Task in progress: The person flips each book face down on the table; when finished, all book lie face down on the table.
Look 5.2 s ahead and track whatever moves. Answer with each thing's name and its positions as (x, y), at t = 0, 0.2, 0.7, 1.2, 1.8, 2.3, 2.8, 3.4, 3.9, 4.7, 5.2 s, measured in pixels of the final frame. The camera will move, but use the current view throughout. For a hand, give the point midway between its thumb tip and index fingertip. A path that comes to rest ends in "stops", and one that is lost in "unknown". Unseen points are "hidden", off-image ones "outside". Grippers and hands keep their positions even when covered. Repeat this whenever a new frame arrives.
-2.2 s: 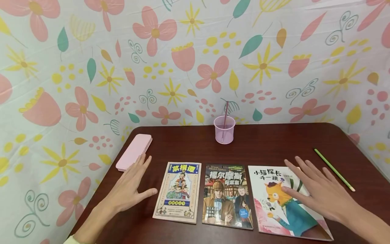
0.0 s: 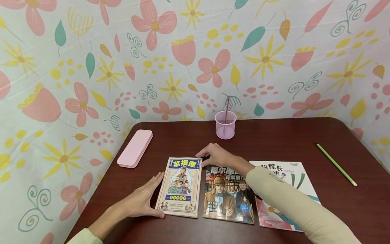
cream book with blue and yellow title: (179, 186) (179, 186) (180, 185) (180, 183) (180, 179) (182, 175) (177, 162) (171, 148) (178, 158) (178, 166) (176, 167)
left hand: (171, 193) (172, 192) (170, 186) (169, 182) (170, 178) (173, 190) (164, 174) (150, 162) (158, 174) (164, 185) (166, 189)
right hand: (204, 161) (204, 161) (204, 161) (204, 161) (205, 157) (206, 153) (206, 144) (205, 139) (206, 144) (200, 145) (198, 146)

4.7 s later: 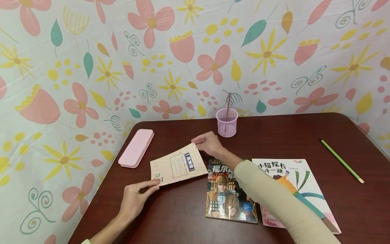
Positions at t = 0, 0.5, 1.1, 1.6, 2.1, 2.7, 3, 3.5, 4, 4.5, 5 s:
cream book with blue and yellow title: (179, 165) (177, 167) (177, 167) (177, 167) (178, 168) (178, 169) (178, 170) (177, 171) (177, 172) (178, 176) (181, 178)
left hand: (165, 185) (168, 189) (166, 180) (164, 161) (165, 161) (165, 163) (165, 165) (163, 168) (164, 174) (169, 184) (170, 190)
right hand: (201, 144) (199, 145) (200, 148) (202, 162) (209, 168) (210, 168) (210, 168) (208, 162) (207, 156) stops

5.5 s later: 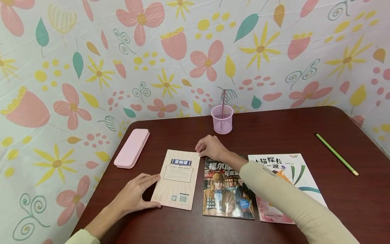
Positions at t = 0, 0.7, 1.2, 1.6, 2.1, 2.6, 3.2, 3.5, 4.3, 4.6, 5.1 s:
dark Sherlock Holmes book: (227, 186) (227, 186) (227, 186) (227, 186) (227, 186) (227, 186) (228, 185) (227, 184) (225, 178) (221, 168) (213, 147)
left hand: (167, 191) (164, 175) (183, 157) (203, 170) (212, 189) (215, 198) (216, 197) (215, 194) (212, 195) (206, 188) (192, 169)
right hand: (204, 153) (214, 149) (234, 151) (246, 153) (250, 157) (248, 159) (247, 160) (247, 159) (248, 155) (249, 146) (250, 133)

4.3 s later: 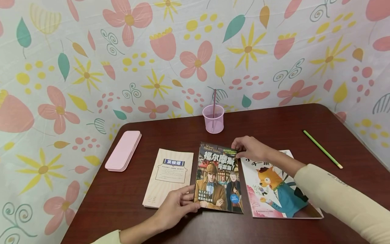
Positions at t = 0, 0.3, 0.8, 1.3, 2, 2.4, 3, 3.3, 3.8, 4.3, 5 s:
dark Sherlock Holmes book: (218, 177) (214, 167) (205, 146) (205, 147) (212, 167) (212, 168) (212, 170) stops
left hand: (205, 194) (199, 187) (185, 168) (180, 165) (188, 180) (191, 185) (193, 192) (194, 195) (194, 192) (186, 162) (187, 159)
right hand: (240, 153) (240, 144) (241, 132) (240, 132) (238, 144) (237, 146) (234, 146) (234, 146) (232, 146) (234, 159) (240, 173)

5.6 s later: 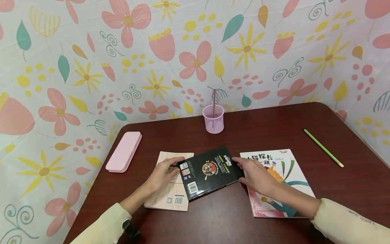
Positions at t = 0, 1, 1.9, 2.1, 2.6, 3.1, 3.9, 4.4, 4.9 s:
dark Sherlock Holmes book: (211, 171) (210, 175) (215, 180) stops
left hand: (188, 164) (191, 184) (201, 199) (203, 201) (204, 202) (203, 202) (198, 180) (220, 167) (250, 181)
right hand: (242, 168) (238, 154) (238, 153) (237, 153) (237, 153) (237, 153) (252, 148) (276, 149) (293, 151)

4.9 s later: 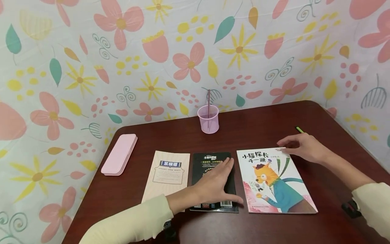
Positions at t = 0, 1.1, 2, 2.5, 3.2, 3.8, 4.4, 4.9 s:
white picture book with orange cat: (274, 180) (274, 179) (274, 176) (273, 174) (265, 148) (269, 137) (271, 148) (269, 155)
left hand: (245, 179) (258, 189) (262, 190) (258, 190) (245, 167) (238, 161) (241, 175) (244, 184)
right hand: (286, 148) (287, 151) (286, 151) (288, 150) (294, 129) (298, 119) (292, 122) (286, 128)

